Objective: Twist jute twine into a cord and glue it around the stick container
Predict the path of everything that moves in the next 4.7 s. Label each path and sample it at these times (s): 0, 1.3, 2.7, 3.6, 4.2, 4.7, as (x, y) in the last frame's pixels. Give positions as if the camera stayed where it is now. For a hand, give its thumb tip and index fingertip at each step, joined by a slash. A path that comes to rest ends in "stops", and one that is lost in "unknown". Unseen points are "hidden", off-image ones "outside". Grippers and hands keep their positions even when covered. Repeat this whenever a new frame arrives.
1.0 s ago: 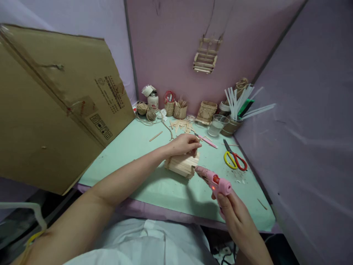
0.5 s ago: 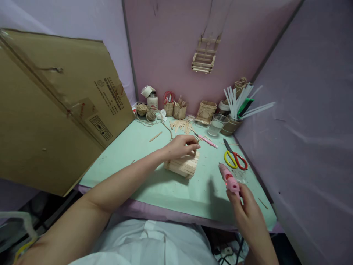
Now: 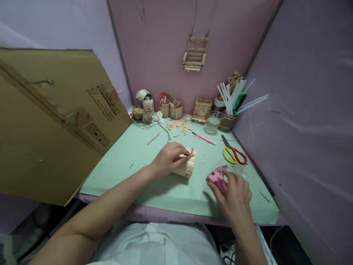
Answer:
pink hot glue gun: (218, 179) (223, 185) stops
left hand: (188, 158)/(189, 157) (186, 171)/(189, 170) (178, 166)/(178, 149) (178, 169)/(171, 143) (175, 167)/(168, 143) (175, 167)/(168, 144)
right hand: (209, 181)/(220, 171) (189, 174)/(191, 173) (190, 177)/(196, 161) (191, 177)/(192, 162) (190, 165)/(194, 167) (188, 168)/(195, 167)

